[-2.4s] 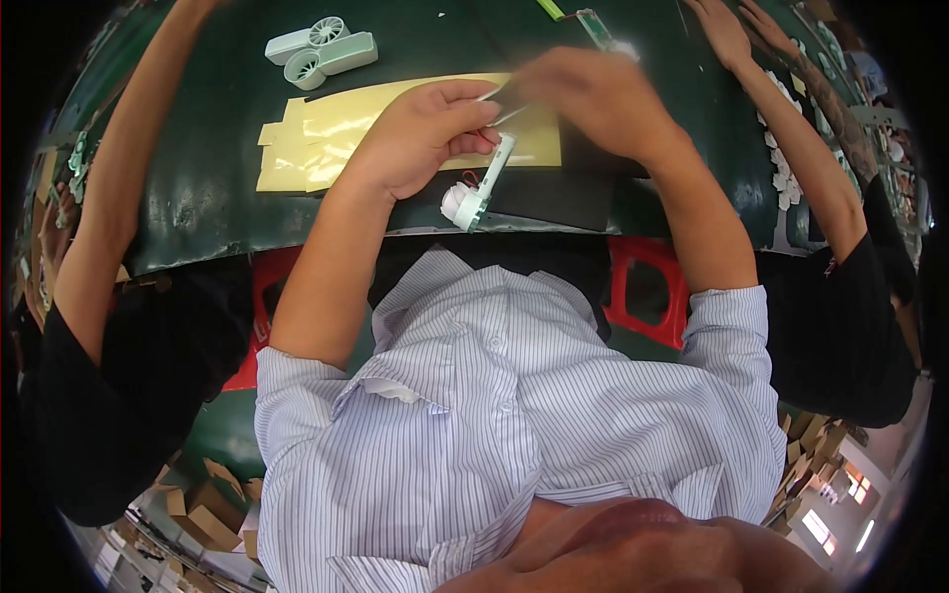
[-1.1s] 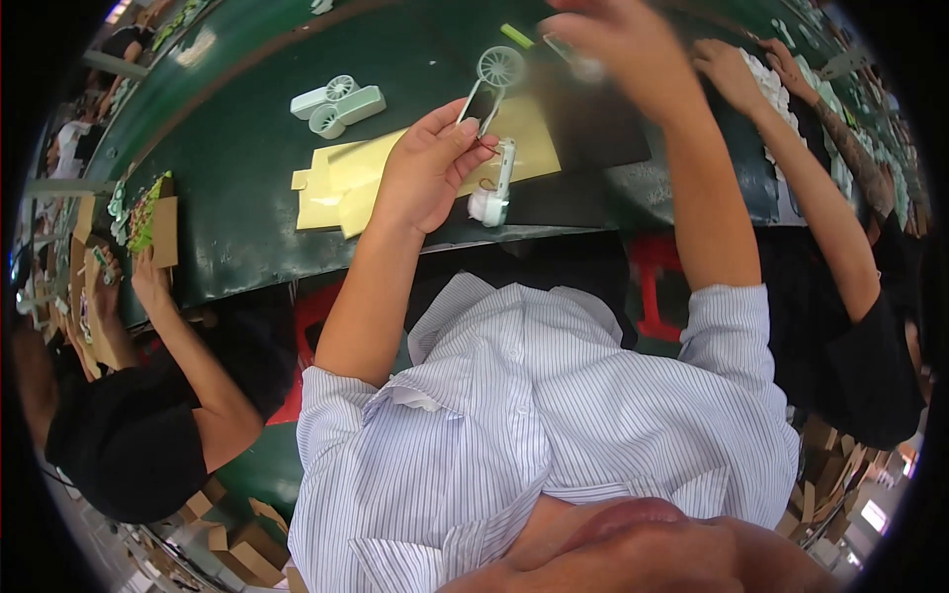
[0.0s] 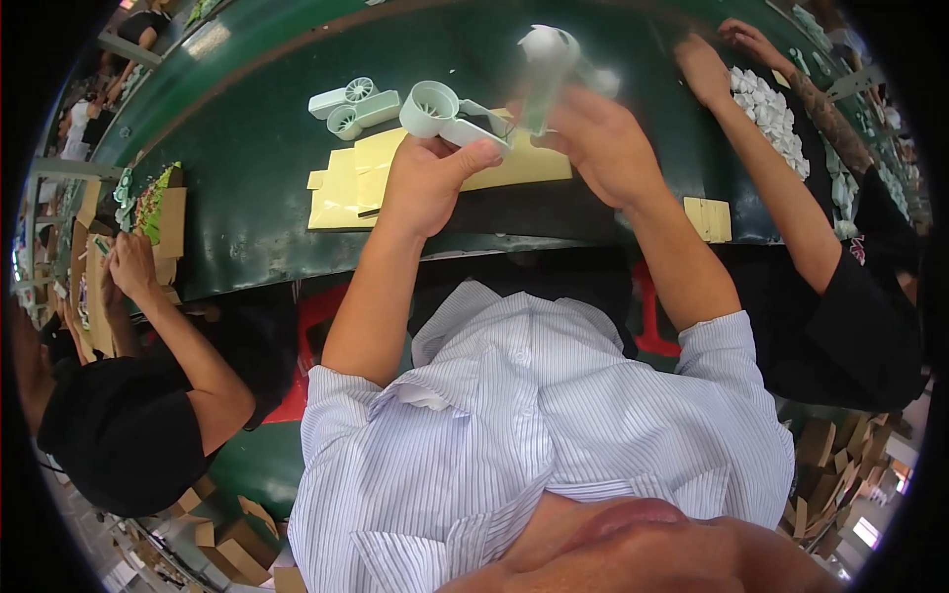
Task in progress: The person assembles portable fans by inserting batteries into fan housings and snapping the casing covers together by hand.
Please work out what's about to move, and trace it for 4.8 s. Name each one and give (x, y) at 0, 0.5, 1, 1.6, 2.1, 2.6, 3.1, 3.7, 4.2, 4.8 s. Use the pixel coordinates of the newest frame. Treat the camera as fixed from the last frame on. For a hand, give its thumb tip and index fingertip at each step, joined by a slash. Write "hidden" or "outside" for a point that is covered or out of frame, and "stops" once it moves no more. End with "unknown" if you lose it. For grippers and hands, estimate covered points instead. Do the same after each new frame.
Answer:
mint fan housing with grille: (449, 119) (492, 161) (467, 133) (462, 140) (461, 146) (465, 151) (513, 154) (517, 150) (582, 124) hidden
mint fan cover with motor: (543, 74) (540, 85) (555, 87) (542, 110) (497, 129) (502, 149) (510, 178) (509, 173) (581, 156) hidden
left hand: (498, 149)/(485, 112) (530, 185)/(522, 94) (510, 169)/(488, 116) (508, 171)/(479, 128) (519, 174)/(484, 118) (521, 174)/(485, 119) (517, 204)/(501, 120) (516, 188)/(511, 129) (511, 157)/(506, 66) (487, 188)/(478, 154)
right hand: (551, 111)/(524, 92) (553, 116)/(527, 98) (555, 127)/(540, 101) (546, 154)/(535, 116) (534, 166)/(524, 131) (535, 176)/(524, 142) (554, 195)/(545, 133) (554, 189)/(552, 144) (601, 193)/(596, 142) outside

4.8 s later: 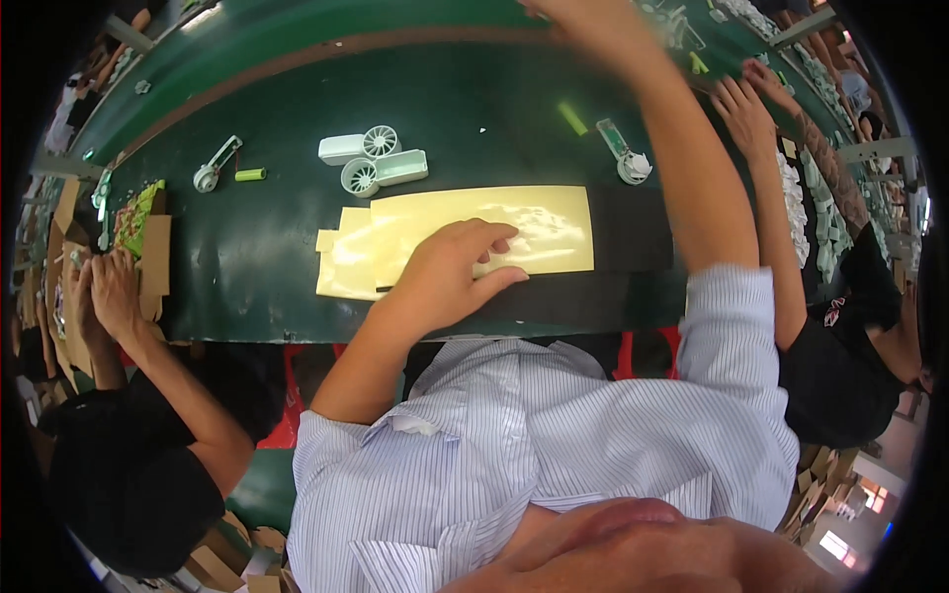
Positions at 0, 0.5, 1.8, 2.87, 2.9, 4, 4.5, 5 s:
mint fan housing with grille: (384, 172) (384, 172) (554, 234) (588, 90) (582, 92) (560, 160) (557, 197) (550, 192)
mint fan cover with motor: (624, 153) (624, 153) (594, 265) (590, 239) (591, 238) (503, 262) (505, 293) (512, 301)
green cylindrical battery: (572, 119) (572, 119) (552, 204) (587, 104) (582, 106) (538, 183) (541, 209) (536, 208)
left hand: (517, 279)/(508, 237) (513, 290)/(513, 251) (563, 216)/(554, 204) (603, 166)/(565, 117) (605, 178)/(567, 121) (537, 200)/(544, 190) (532, 227)/(540, 234) (536, 229)/(524, 217)
right hand: outside outside (597, 223)/(580, 205) (596, 143)/(583, 128) (589, 141)/(576, 126) (554, 176)/(548, 166) (602, 210)/(581, 187) (611, 197)/(608, 171)

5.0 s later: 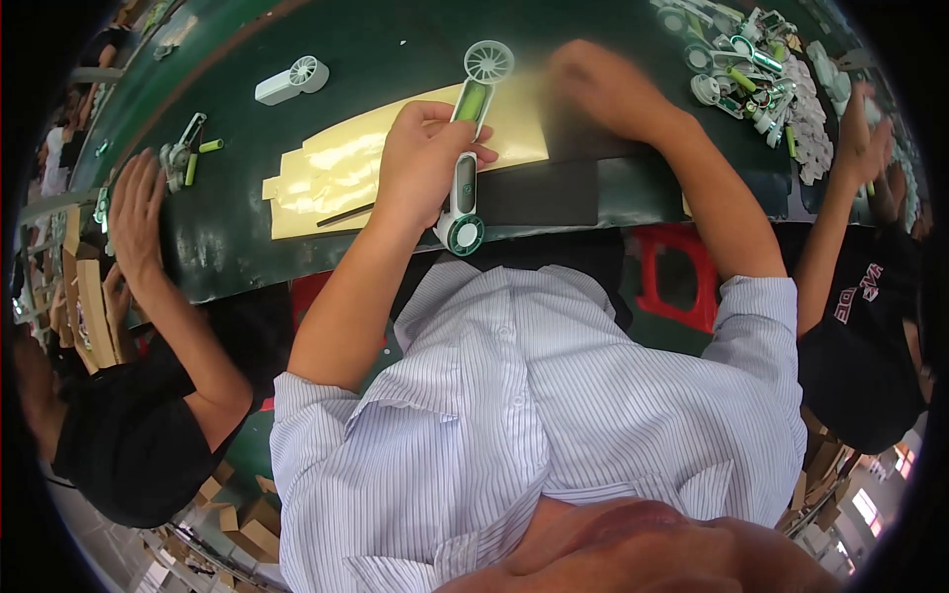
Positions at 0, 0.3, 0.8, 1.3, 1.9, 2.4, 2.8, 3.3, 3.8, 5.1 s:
mint fan housing with grille: (480, 83) (487, 87) (488, 94) (482, 104) (474, 114) (482, 121) (484, 118) (456, 81) (391, 114) (438, 143)
mint fan cover with motor: (463, 208) (459, 208) (466, 211) (466, 215) (461, 209) (475, 216) (473, 215) (463, 216) (481, 205) (546, 121)
left hand: (469, 123)/(459, 116) (469, 125)/(458, 116) (479, 126)/(465, 117) (479, 131)/(468, 121) (471, 130)/(467, 125) (480, 136)/(473, 126) (482, 137)/(473, 127) (455, 133)/(462, 101) (374, 137)/(456, 92) (475, 172)/(462, 134)
right hand: (560, 79)/(550, 52) (567, 57)/(554, 52) (523, 92)/(510, 77) (515, 101)/(493, 93) (507, 108)/(486, 82) (495, 99)/(489, 71) (509, 111)/(508, 73) (560, 98)/(543, 121) (511, 183)/(445, 225) (519, 170)/(514, 129)

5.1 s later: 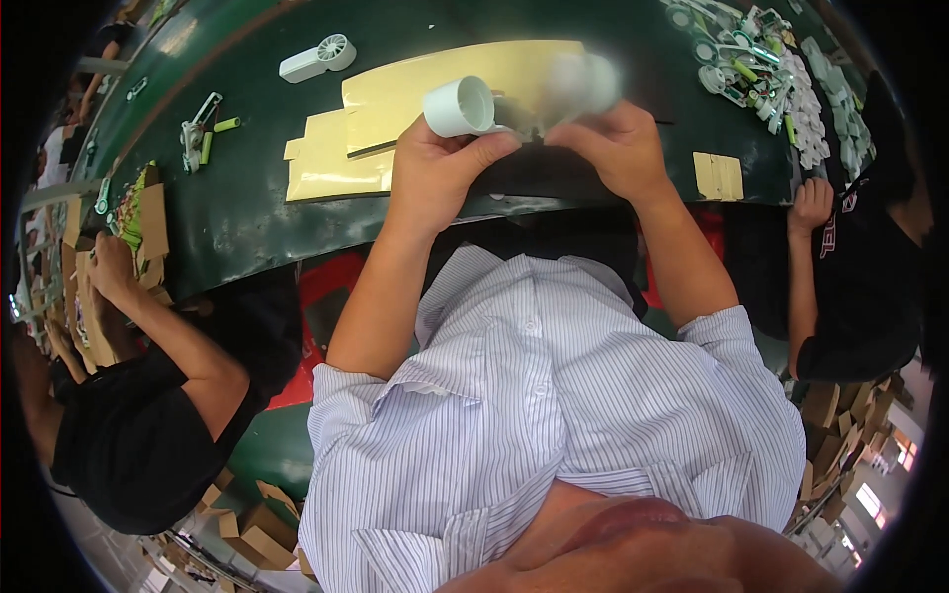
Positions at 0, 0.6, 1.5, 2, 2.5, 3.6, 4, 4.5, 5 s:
mint fan housing with grille: (472, 110) (474, 106) (484, 105) (515, 114) (533, 114) outside outside hidden hidden
mint fan cover with motor: (575, 92) (525, 98) (491, 126) (509, 143) (520, 130) outside outside hidden hidden
mint fan housing with grille: (317, 59) (317, 59) (317, 59) (317, 59) (317, 59) (317, 59) (317, 59) (317, 59) (306, 16)
left hand: (508, 137)/(494, 104) (516, 137)/(502, 105) (487, 123)/(471, 84) (520, 166)/(501, 90) (529, 110)/(525, 70) (485, 113)/(478, 90) (481, 112)/(474, 90) (316, 57)/(318, 19) (314, 27)/(304, 7)
right hand: (550, 136)/(545, 99) (538, 141)/(536, 102) (544, 135)/(531, 85) (561, 157)/(559, 89) (557, 165)/(531, 121) outside outside outside (535, 46)/(527, 5)

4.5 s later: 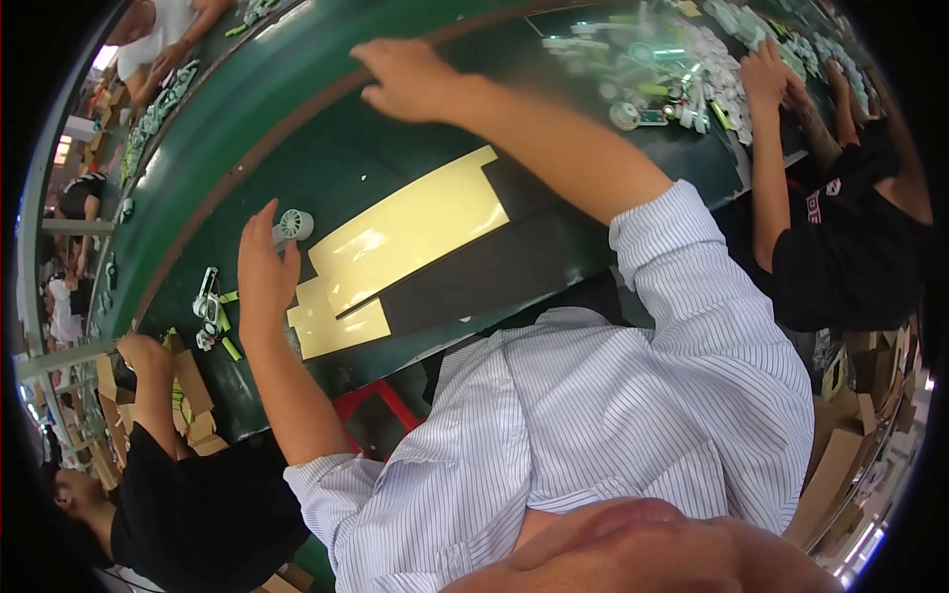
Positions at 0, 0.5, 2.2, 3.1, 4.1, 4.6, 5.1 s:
mint fan housing with grille: (289, 228) (258, 205) (388, 220) (309, 215) (342, 206) (370, 191) (359, 168)
mint fan cover with motor: hidden hidden outside (465, 182) (467, 240) (466, 239) (432, 240)
green cylindrical battery: hidden hidden hidden (406, 194) (392, 204) (406, 193) (370, 188)
left hand: (282, 236)/(269, 202) (268, 212)/(252, 192) (416, 223)/(404, 201) (360, 202)/(339, 170) (334, 191)/(360, 180) (357, 176)/(393, 147) (370, 182)/(377, 167)
right hand: (370, 87)/(362, 48) (453, 167)/(432, 131) outside (402, 150)/(394, 158) (427, 212)/(420, 203) (421, 205)/(430, 193) (397, 214)/(412, 190)

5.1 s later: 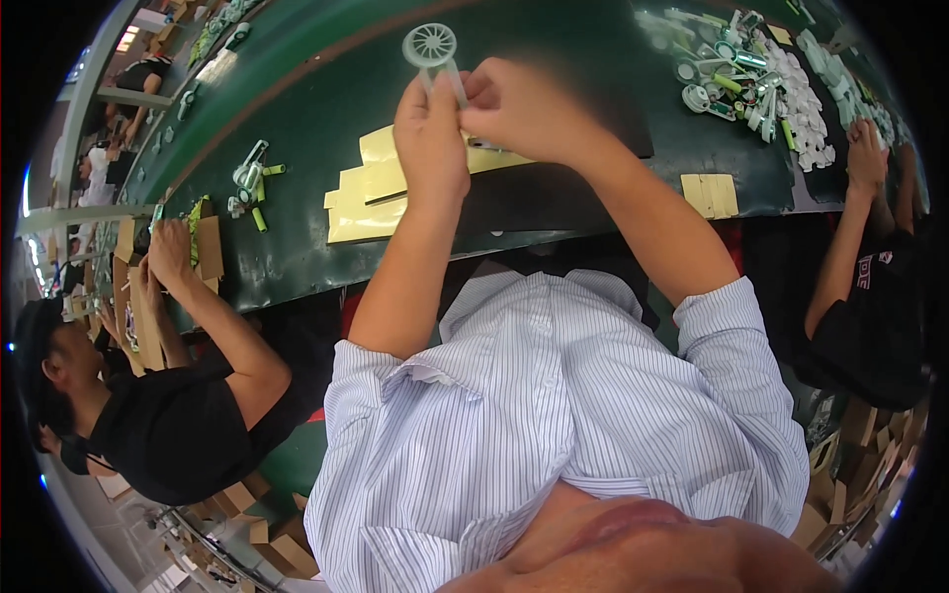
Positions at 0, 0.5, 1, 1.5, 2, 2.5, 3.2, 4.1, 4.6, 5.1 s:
mint fan housing with grille: (436, 62) (469, 80) (469, 108) (498, 94) (525, 110) (527, 108) (526, 123) (516, 120) (477, 93) (482, 104)
mint fan cover with motor: (486, 145) (494, 172) (490, 180) (501, 164) (518, 168) (523, 168) (520, 173) (522, 186) (513, 172) (517, 190)
green cylindrical battery: (442, 83) (472, 106) (467, 124) (494, 110) (523, 114) hidden hidden hidden (485, 135) hidden
left hand: (444, 76)/(453, 68) (478, 106)/(462, 89) (465, 136)/(475, 125) (500, 123)/(500, 113) (524, 117)/(517, 106) (519, 125)/(512, 109) (516, 128)/(515, 117) (510, 142)/(504, 130) (484, 139)/(490, 105) (463, 142)/(503, 98)
right hand: (461, 108)/(480, 98) (463, 94)/(458, 50) (540, 88)/(526, 57) (573, 94)/(568, 81) (547, 98)/(530, 89) (542, 102)/(533, 91) (537, 112)/(529, 105) (530, 121)/(532, 81) (555, 157)/(514, 216) (528, 166)/(504, 176)

